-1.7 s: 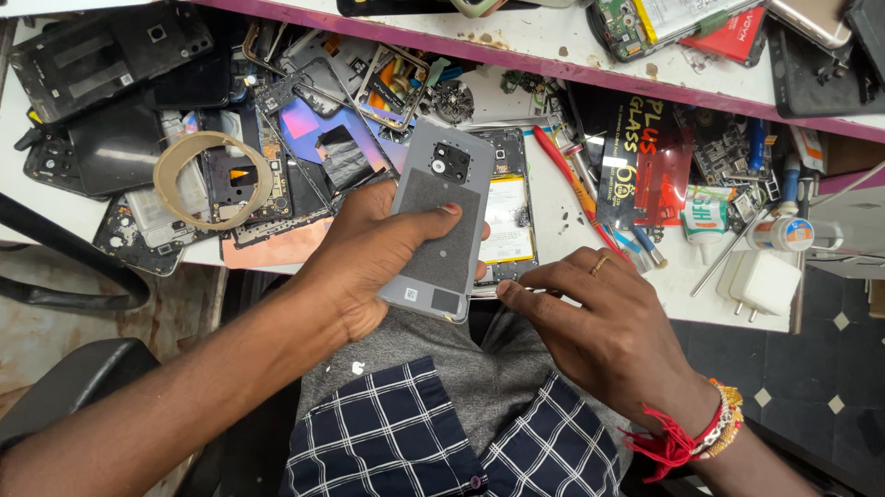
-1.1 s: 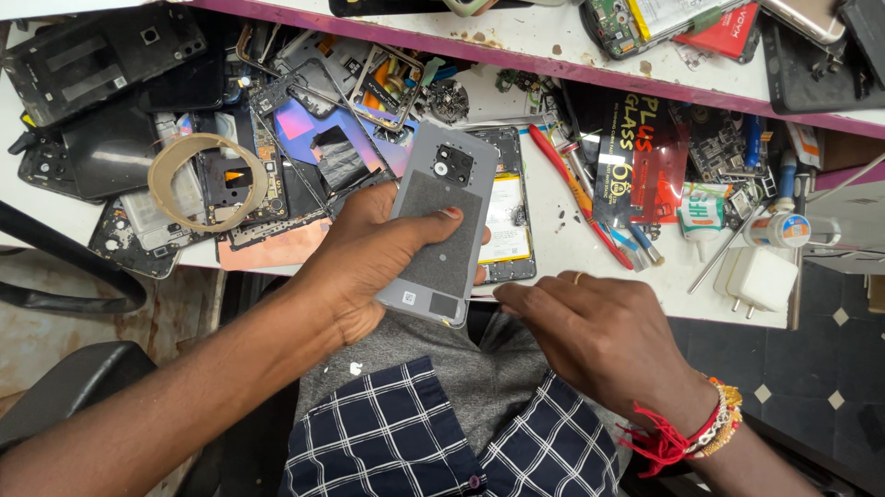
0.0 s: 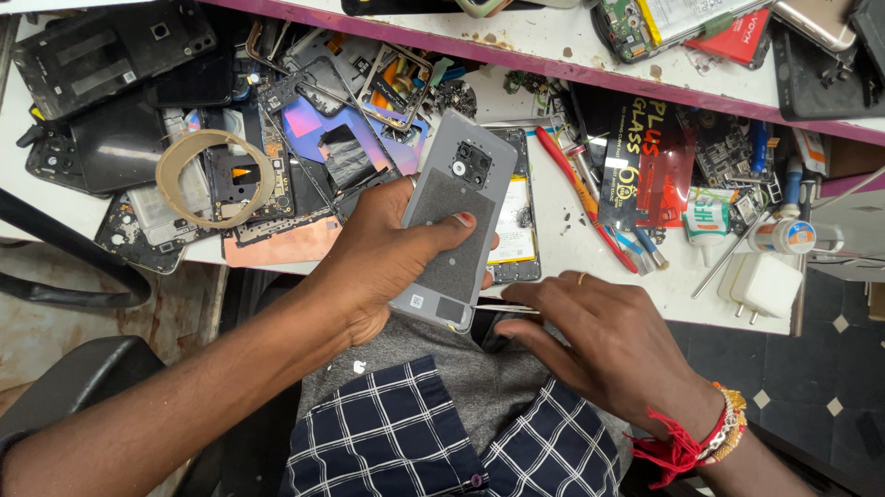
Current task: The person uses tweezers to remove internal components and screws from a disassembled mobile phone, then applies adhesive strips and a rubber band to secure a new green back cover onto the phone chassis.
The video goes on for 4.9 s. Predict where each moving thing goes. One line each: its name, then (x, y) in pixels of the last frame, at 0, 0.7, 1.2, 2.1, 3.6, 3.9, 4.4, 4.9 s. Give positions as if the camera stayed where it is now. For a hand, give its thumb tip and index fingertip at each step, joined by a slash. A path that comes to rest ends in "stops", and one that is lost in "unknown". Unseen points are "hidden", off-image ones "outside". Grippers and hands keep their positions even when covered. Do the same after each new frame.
gray phone back cover: (452, 221) (452, 219) (452, 216) (450, 214) (447, 205) (443, 205) (448, 184) (425, 167)
metal tweezers: (523, 311) (510, 311) (523, 316) (525, 316) (517, 313) (494, 308) (507, 294) (514, 285)
left hand: (475, 219)/(481, 210) (470, 217)/(477, 208) (469, 215)/(480, 208) (469, 214)/(476, 205) (461, 210)/(471, 199) (463, 205)/(474, 196) (466, 187)/(481, 180) (449, 157)/(473, 155)
right hand: (509, 336)/(514, 298) (515, 328)/(520, 310) (503, 349)/(512, 306) (507, 330)/(514, 312) (503, 339)/(508, 298) (510, 323)/(506, 309) (518, 307)/(505, 289) (521, 296)/(513, 280)

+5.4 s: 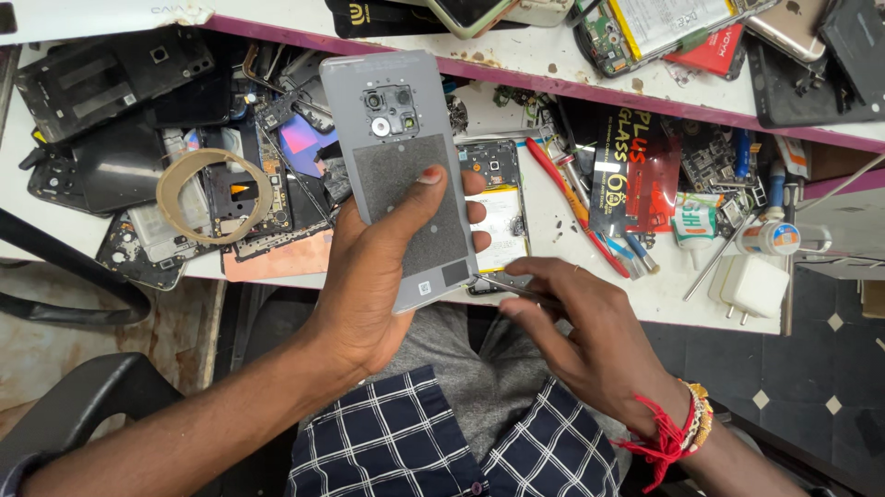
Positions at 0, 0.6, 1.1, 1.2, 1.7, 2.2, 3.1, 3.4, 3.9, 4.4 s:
gray phone back cover: (400, 181) (392, 174) (386, 172) (386, 173) (382, 170) (383, 170) (383, 171) (385, 169) stops
metal tweezers: (526, 293) (515, 288) (512, 282) (512, 281) (515, 277) (534, 288) (536, 286) (522, 275) (534, 292) (526, 278)
left hand: (436, 175)/(460, 165) (430, 176)/(450, 147) (430, 180)/(447, 143) (428, 181)/(447, 144) (424, 176)/(445, 142) (423, 179)/(444, 138) (423, 179)/(446, 139) (425, 179)/(450, 136) (424, 182)/(442, 135) (423, 177)/(444, 131)
right hand: (509, 306)/(513, 274) (519, 304)/(520, 294) (520, 294)/(517, 289) (523, 284)/(518, 283) (526, 287)/(518, 283) (521, 302)/(526, 273) (523, 288)/(529, 280) (532, 282)/(524, 279) (509, 299)/(524, 275) (519, 287)/(519, 267)

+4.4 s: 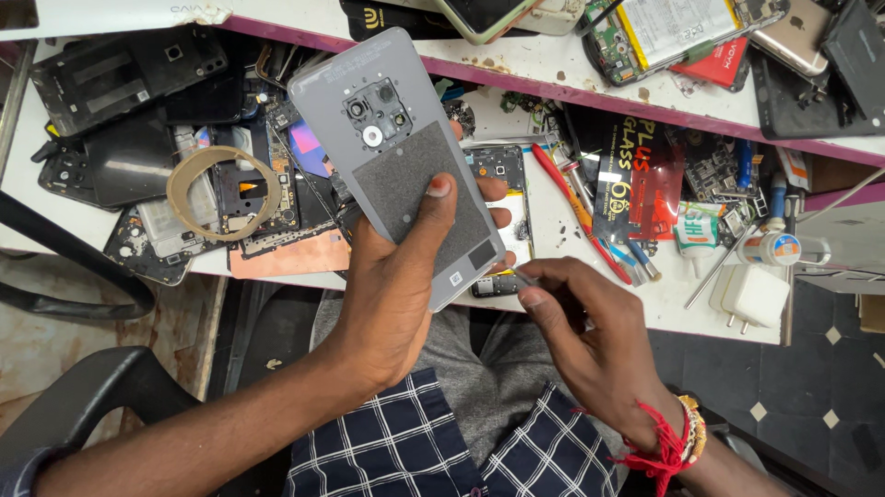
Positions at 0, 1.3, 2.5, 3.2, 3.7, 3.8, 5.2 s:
gray phone back cover: (397, 170) (412, 192) (493, 221) (502, 208) stops
metal tweezers: (532, 284) (556, 276) (618, 249) (539, 275) (560, 267) (562, 266) (517, 262)
left hand: (438, 184)/(456, 140) (450, 195)/(465, 165) (477, 247)/(445, 208) (530, 303)/(532, 325) (549, 277)/(532, 297) (541, 283)/(527, 311) (504, 268)/(510, 305)
right hand: (526, 294)/(526, 274) (551, 284)/(556, 279) (624, 238)/(627, 227) (550, 275)/(543, 273) (591, 253)/(584, 265) (632, 246)/(617, 259) (610, 237)/(600, 218)

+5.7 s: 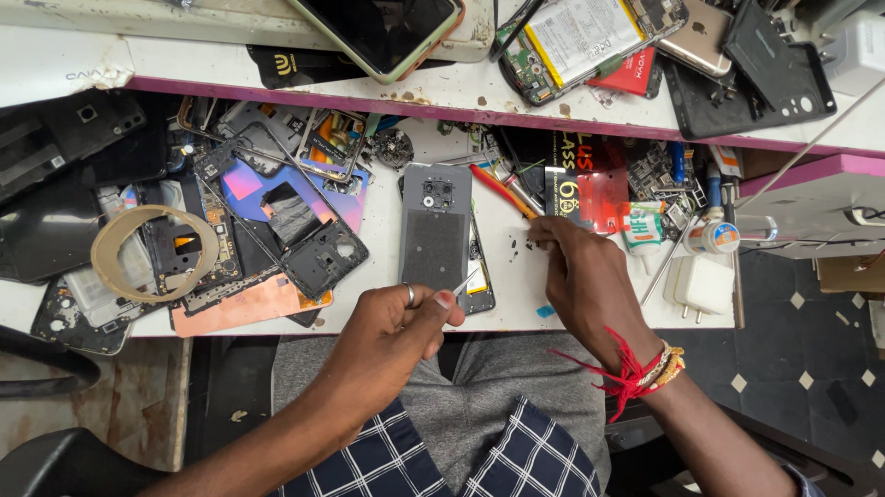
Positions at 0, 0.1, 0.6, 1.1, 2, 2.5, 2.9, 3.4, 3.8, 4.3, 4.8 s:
right hand: (555, 247)/(536, 225) (553, 247)/(536, 224) (554, 244)/(527, 218) (560, 245)/(539, 221) (528, 288)/(502, 259) (517, 262)/(519, 246) (590, 274)/(598, 257) (639, 321)/(653, 313) (615, 318)/(606, 301) (562, 304)/(570, 307) (646, 339)/(654, 349)

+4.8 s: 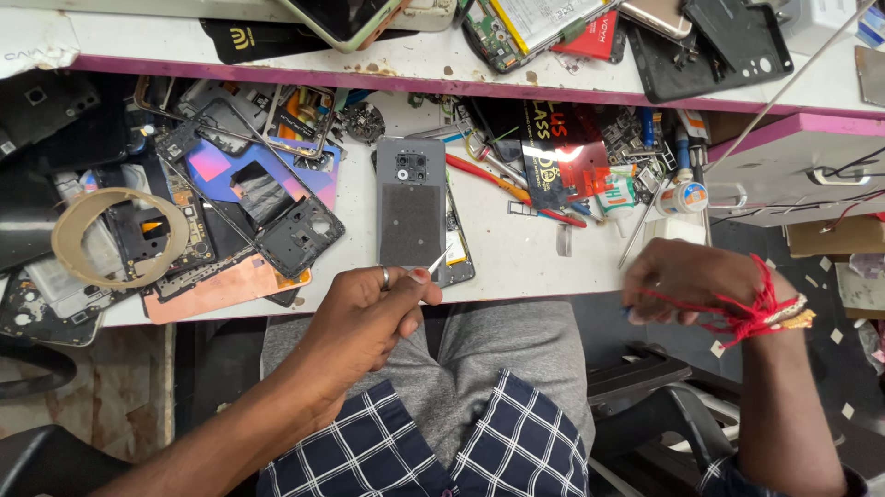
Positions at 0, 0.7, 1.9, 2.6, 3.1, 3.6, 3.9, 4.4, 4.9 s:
gray phone back cover: (412, 208) (412, 208) (412, 208) (431, 216) (519, 182) (523, 193) (501, 201) stops
metal tweezers: (434, 266) (436, 266) (506, 225) (504, 228) (563, 194) (565, 212) (479, 241) (513, 232) (596, 238)
open phone chassis with yellow-edged battery: (454, 232) (454, 232) (454, 232) (454, 232) (454, 232) (454, 232) (454, 232) (430, 207) hidden
left hand: (421, 280)/(434, 310) (425, 278)/(438, 307) (414, 265)/(406, 248) (404, 257)/(394, 225) (390, 257)/(400, 240) (391, 268)/(394, 246) (392, 267)/(394, 247) (389, 248)/(393, 239) (421, 247)/(460, 225)
right hand: (628, 306)/(636, 315) (608, 298)/(621, 306) (493, 248)/(494, 257) (490, 243)/(483, 244) (549, 209)/(547, 217) (538, 214)/(554, 219) (469, 257)/(480, 248) (478, 243)/(480, 217) (550, 277)/(550, 231)

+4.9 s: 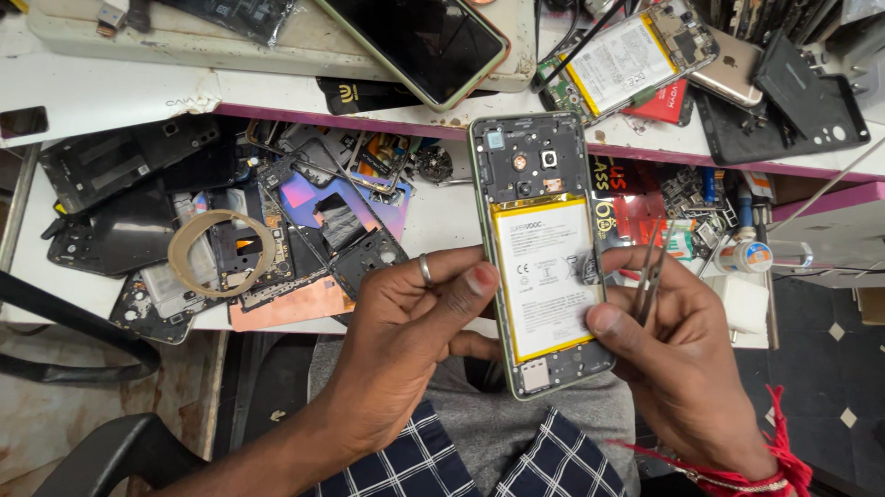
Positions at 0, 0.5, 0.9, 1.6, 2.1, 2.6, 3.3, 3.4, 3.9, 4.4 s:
metal tweezers: (647, 280) (652, 278) (579, 282) (570, 347) (544, 356) (549, 354) (532, 352) (530, 350) (517, 364) (526, 347)
open phone chassis with yellow-edged battery: (542, 257) (540, 263) (464, 281) (428, 251) (409, 248) (403, 246) (395, 250) stops
left hand: (481, 275)/(516, 257) (475, 278)/(510, 263) (507, 304)/(524, 252) (499, 308)/(483, 215) (490, 304)/(459, 209) (487, 300)/(456, 212) (481, 298)/(445, 219) stops
right hand: (598, 314)/(600, 269) (602, 314)/(598, 268) (583, 284)/(573, 255) (584, 350)/(587, 330) (567, 367)/(565, 347) (561, 366)/(555, 343) (553, 367)/(548, 346) (548, 371)/(545, 346) (529, 380)/(531, 357) (531, 368)/(525, 327)

